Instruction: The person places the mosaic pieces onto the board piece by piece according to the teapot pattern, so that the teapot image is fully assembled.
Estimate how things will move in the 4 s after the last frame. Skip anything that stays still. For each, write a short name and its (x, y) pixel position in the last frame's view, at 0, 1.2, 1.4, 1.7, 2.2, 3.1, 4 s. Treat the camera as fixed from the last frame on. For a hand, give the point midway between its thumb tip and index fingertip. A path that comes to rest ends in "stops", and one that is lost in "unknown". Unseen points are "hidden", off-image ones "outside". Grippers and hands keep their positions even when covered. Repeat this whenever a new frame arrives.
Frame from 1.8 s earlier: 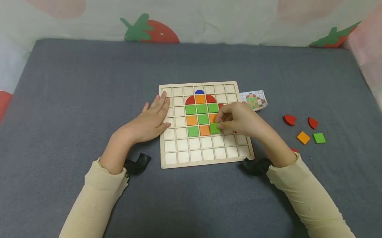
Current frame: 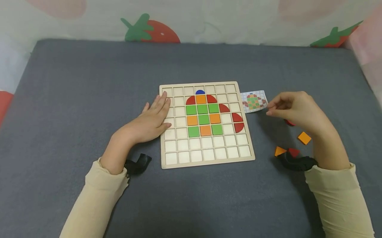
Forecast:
orange square tile: (304, 138) (303, 137) (303, 138) (302, 138) (299, 138) (286, 133) (228, 127)

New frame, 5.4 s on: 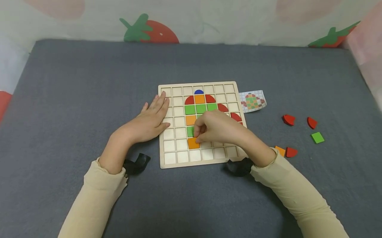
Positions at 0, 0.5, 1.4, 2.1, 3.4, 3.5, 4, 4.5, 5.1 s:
green square tile: (318, 138) (318, 138) (318, 138) (318, 138) (305, 136) (304, 136) (293, 131) (268, 127) (241, 129)
right hand: (195, 141) (198, 138) (267, 135) (302, 137) (293, 136) (292, 135) (282, 132) (262, 129) (236, 131)

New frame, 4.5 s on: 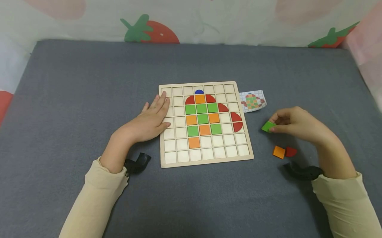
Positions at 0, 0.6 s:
green square tile: (268, 126) (241, 129)
right hand: (262, 128) (237, 131)

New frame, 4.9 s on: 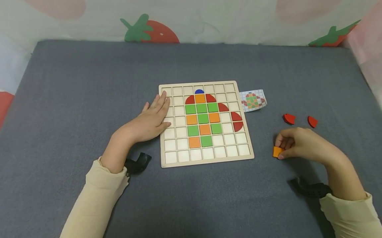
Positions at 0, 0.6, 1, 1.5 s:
orange square tile: (278, 152) (272, 151) (257, 142) (246, 136)
right hand: (269, 151) (264, 149) (250, 142) (240, 136)

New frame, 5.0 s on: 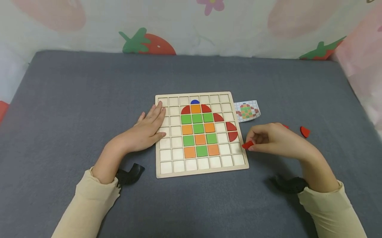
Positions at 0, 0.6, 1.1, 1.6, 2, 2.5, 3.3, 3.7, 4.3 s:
red quarter-circle tile: (248, 145) (229, 145) (227, 144) (225, 146) stops
right hand: (242, 147) (225, 146) (224, 146) (222, 147) (221, 145) (221, 145) (268, 128) (275, 129) (274, 128)

